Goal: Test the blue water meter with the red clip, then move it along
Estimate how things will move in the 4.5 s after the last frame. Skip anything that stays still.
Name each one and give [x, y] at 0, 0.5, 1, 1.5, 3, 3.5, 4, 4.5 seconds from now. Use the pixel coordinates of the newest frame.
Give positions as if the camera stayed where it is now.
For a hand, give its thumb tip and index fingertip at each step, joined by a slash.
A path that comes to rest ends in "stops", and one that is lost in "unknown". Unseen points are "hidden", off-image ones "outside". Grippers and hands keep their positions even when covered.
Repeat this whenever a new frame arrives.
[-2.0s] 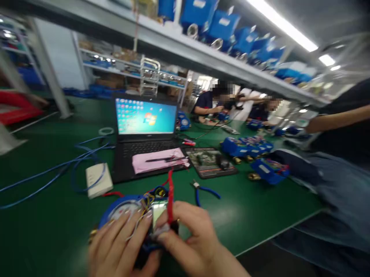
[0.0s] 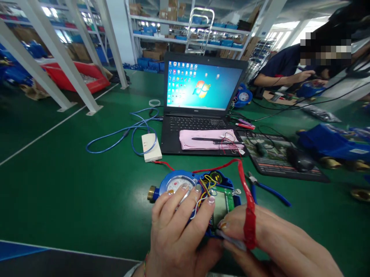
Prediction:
red test clip with cable: [249, 236] [244, 223] [243, 217] [251, 220] [248, 233] [247, 232] stops
right hand: [226, 241]/[224, 239] [224, 231]/[226, 235] [228, 225]/[229, 230] [230, 228]/[233, 234] [232, 237]/[225, 236] unknown

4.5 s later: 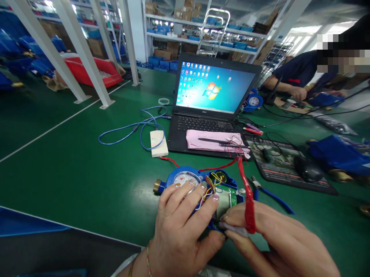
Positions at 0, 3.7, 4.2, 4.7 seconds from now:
blue water meter with open circuit board: [199, 194] outside outside outside
red test clip with cable: [249, 222] [193, 158] stops
left hand: [219, 225]/[217, 201] [265, 201]/[272, 196] [337, 229]/outside [318, 217]/outside
right hand: [234, 232]/[231, 233] outside outside outside

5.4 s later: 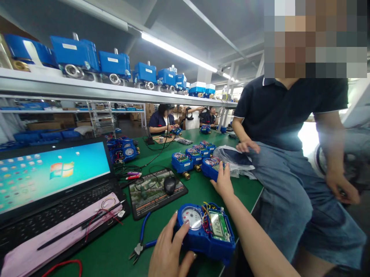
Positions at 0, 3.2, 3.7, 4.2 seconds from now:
blue water meter with open circuit board: [205, 231] hidden [191, 221] hidden

